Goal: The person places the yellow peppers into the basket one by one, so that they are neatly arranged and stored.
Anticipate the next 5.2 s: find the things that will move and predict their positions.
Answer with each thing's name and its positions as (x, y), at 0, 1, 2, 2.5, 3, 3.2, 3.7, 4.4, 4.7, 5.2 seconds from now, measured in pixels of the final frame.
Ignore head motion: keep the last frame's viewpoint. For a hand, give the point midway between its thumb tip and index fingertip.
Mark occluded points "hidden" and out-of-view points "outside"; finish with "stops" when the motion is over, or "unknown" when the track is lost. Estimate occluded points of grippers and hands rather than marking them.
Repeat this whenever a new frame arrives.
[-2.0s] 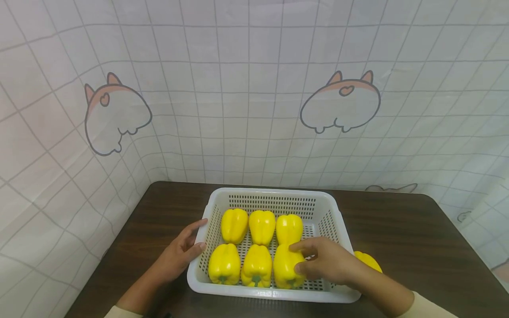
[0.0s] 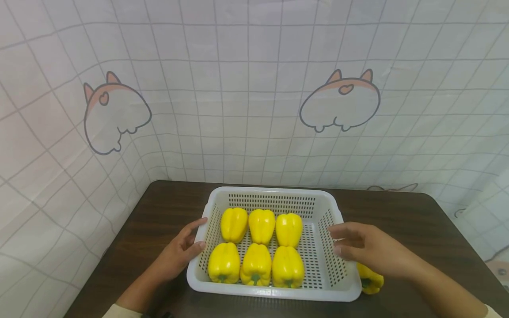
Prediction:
yellow bell pepper: (370, 276) (370, 276) (368, 271) (368, 270) (369, 268) (371, 264) (377, 248) (376, 233) (367, 229) (349, 229)
right hand: (327, 237) (362, 237) (362, 257) (362, 260) (365, 260) (369, 255) (379, 238) (377, 223) (369, 219) (349, 220)

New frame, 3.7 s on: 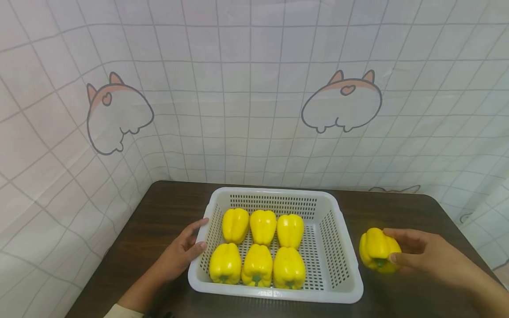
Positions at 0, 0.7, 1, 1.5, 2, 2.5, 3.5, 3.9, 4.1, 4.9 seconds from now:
yellow bell pepper: (379, 250) (378, 236) (369, 232) (351, 231) (334, 233) (324, 236) (314, 247) (315, 247) (314, 247) hidden
right hand: (381, 240) (379, 225) (371, 221) (351, 222) (334, 225) (324, 229) (311, 240) stops

